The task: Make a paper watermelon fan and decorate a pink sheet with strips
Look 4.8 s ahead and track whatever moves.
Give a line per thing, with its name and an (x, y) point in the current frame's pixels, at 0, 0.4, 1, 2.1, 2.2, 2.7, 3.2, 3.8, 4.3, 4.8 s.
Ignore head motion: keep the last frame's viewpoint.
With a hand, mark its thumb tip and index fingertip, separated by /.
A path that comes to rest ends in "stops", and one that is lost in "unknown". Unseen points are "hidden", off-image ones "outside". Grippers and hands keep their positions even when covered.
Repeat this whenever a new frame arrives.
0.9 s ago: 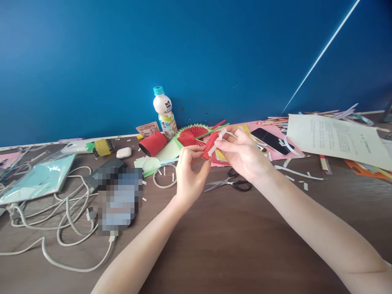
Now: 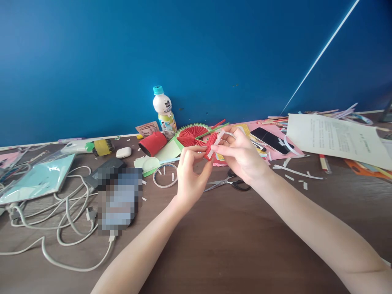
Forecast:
folded red pleated paper with green edge: (211, 145) (211, 145) (211, 145) (210, 144) (210, 144) (209, 141) (207, 138) (211, 141) stops
left hand: (212, 161)/(207, 160) (212, 160)/(207, 160) (212, 160)/(207, 160) (209, 159)/(205, 157) (209, 159)/(205, 157) (210, 159)/(204, 156) (207, 150)/(199, 148) (208, 153)/(201, 152) (209, 154)/(203, 153) (210, 153)/(204, 154)
right hand: (213, 147)/(226, 132) (213, 148)/(227, 131) (213, 146)/(226, 131) (208, 152)/(220, 131) (207, 152)/(220, 130) (206, 156)/(219, 127) (209, 154)/(215, 131) (221, 136)/(231, 122) (223, 136)/(230, 115) (223, 136)/(233, 117)

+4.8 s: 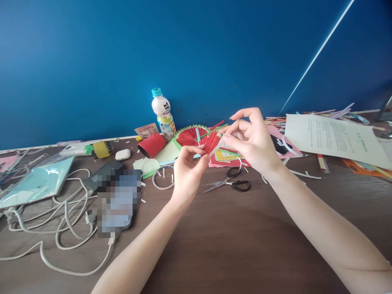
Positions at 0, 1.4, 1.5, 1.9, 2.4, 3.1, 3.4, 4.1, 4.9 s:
folded red pleated paper with green edge: (211, 143) (212, 147) (212, 148) (211, 147) (212, 149) (212, 149) (210, 152) stops
left hand: (209, 155)/(203, 155) (211, 155)/(206, 156) (211, 156)/(205, 157) (205, 155)/(200, 156) (208, 154)/(204, 153) (208, 155)/(208, 158) (209, 157)/(208, 158) (207, 156)/(209, 160) (204, 153)/(203, 159)
right hand: (222, 137)/(231, 119) (221, 140)/(224, 129) (220, 139)/(226, 128) (217, 137)/(217, 133) (216, 140)/(215, 142) (218, 146)/(213, 146) (214, 153)/(211, 154) (216, 153)/(212, 156) (215, 157)/(214, 160)

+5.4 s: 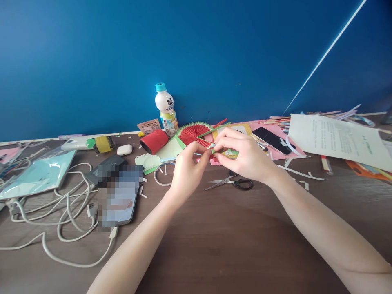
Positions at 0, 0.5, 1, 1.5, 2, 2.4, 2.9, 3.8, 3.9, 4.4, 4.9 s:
left hand: (208, 153)/(209, 158) (209, 152)/(211, 158) (210, 154)/(213, 153) (211, 155)/(213, 156) (212, 157)/(212, 161) (210, 156)/(211, 162) (211, 157)/(211, 162) (215, 159)/(213, 163) stops

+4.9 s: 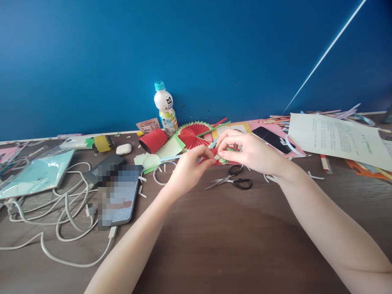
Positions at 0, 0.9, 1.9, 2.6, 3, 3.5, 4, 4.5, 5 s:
left hand: (215, 160)/(213, 163) (212, 161)/(213, 167) (215, 161)/(212, 168) (212, 162)/(211, 168) (214, 161)/(212, 169) (210, 164)/(209, 170) (209, 162)/(207, 168) (178, 156)/(176, 159) (201, 150)/(201, 149)
right hand: (219, 153)/(222, 160) (218, 156)/(221, 163) (217, 158)/(222, 165) (218, 160)/(222, 165) (218, 159)/(222, 165) (218, 161)/(219, 166) (218, 157)/(221, 164) (229, 142)/(232, 147) (225, 144)/(227, 148)

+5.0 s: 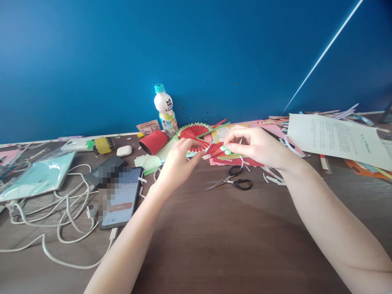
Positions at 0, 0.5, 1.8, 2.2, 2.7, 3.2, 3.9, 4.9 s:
folded red pleated paper with green edge: (215, 150) (215, 146) (214, 149) (216, 148) (216, 148) (214, 151) (219, 146) (218, 140)
light blue paper stick: (192, 155) (192, 155) hidden hidden hidden hidden (188, 155) (186, 127)
left hand: (201, 152)/(201, 150) (184, 154)/(186, 156) (208, 155)/(211, 163) (210, 155)/(210, 165) (209, 155)/(208, 161) (209, 156)/(212, 156) (179, 149)/(186, 148) (187, 142)/(188, 149)
right hand: (224, 146)/(227, 149) (228, 141)/(229, 145) (217, 152)/(216, 152) (217, 150)/(219, 150) (219, 154)/(208, 143) (219, 152)/(216, 157) (229, 138)/(224, 141) (230, 139)/(230, 142)

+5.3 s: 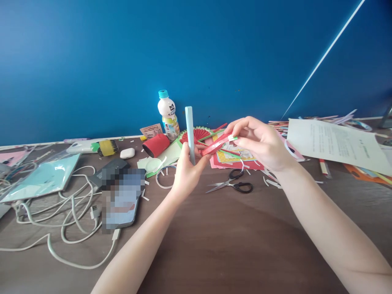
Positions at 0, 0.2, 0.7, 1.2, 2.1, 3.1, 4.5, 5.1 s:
folded red pleated paper with green edge: (216, 145) (208, 142) (207, 152) (212, 149) (210, 153) (213, 151) (215, 154) (212, 146)
light blue paper stick: (190, 137) (190, 137) (227, 143) (254, 156) (224, 162) (222, 157) (222, 156) (222, 152)
left hand: (208, 155)/(197, 157) (200, 152)/(193, 154) (208, 162)/(209, 156) (194, 151)/(202, 145) (196, 159)/(208, 152) (204, 159)/(211, 154) (210, 158)/(212, 159) (203, 153)/(200, 153)
right hand: (234, 141)/(235, 138) (236, 135)/(233, 120) (221, 147)/(222, 152) (240, 145)/(233, 150) (222, 161)/(229, 169) (221, 158)/(226, 165) (220, 156)/(231, 157) (226, 151)/(237, 148)

